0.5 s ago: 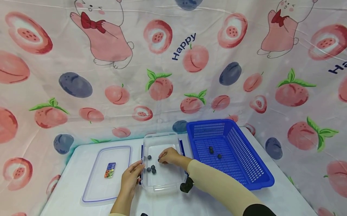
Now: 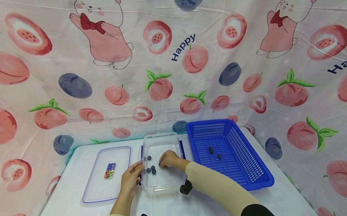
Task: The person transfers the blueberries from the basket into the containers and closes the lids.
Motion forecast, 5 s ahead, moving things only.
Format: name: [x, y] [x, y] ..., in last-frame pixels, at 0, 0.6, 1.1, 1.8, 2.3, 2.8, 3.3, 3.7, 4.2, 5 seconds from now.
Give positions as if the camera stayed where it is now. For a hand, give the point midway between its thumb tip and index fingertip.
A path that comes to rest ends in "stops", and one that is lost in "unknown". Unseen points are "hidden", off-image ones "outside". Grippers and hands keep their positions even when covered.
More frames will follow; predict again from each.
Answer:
right hand: [161, 165] [160, 160] [170, 136] [210, 136] [212, 144] [211, 147] [211, 147] [210, 147] [211, 147] [211, 144]

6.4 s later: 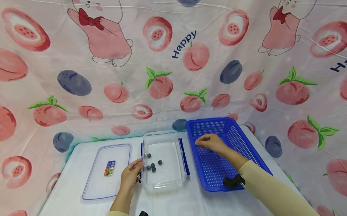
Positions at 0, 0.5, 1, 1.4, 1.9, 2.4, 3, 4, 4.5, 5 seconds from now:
blueberry: [196, 144] [192, 145] [190, 145] [189, 146] [186, 147] [180, 149] [174, 151] [166, 153] [160, 156] [158, 159]
right hand: [197, 143] [193, 144] [191, 145] [190, 145] [187, 147] [182, 149] [174, 151] [166, 153] [161, 155] [159, 159]

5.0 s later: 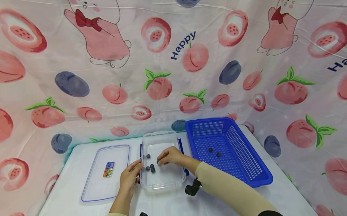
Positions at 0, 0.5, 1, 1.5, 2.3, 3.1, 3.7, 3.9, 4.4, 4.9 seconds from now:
right hand: [159, 161] [159, 157] [161, 158] [163, 160] [175, 142] [216, 147] [218, 153] stops

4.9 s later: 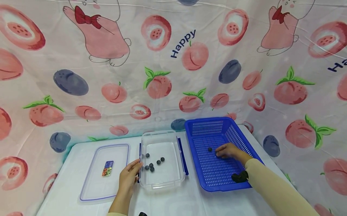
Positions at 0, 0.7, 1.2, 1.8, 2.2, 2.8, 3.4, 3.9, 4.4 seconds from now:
blueberry: [216, 153] [211, 144] [203, 143] [195, 146] [188, 149] [180, 152] [174, 156] [169, 157] [165, 158]
right hand: [217, 153] [211, 143] [203, 144] [196, 147] [189, 149] [181, 152] [174, 156] [169, 156] [165, 158]

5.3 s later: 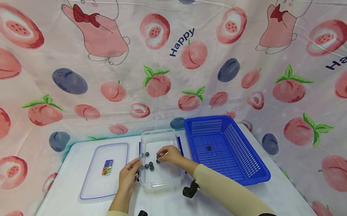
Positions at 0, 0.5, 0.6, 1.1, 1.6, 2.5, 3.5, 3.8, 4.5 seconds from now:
blueberry: [158, 157] [157, 159] [157, 160] [154, 164] stops
right hand: [159, 157] [158, 161] [159, 162] [159, 162] [159, 148] [208, 140] [209, 148] stops

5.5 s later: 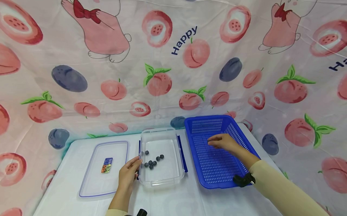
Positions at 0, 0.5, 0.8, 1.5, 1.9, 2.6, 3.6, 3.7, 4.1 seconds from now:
blueberry: [209, 142] [200, 145] [197, 146] [186, 148] [180, 149] [170, 151] [159, 156] [158, 156] [157, 159]
right hand: [208, 141] [201, 145] [197, 146] [187, 148] [181, 149] [170, 151] [160, 155] [159, 156] [158, 161]

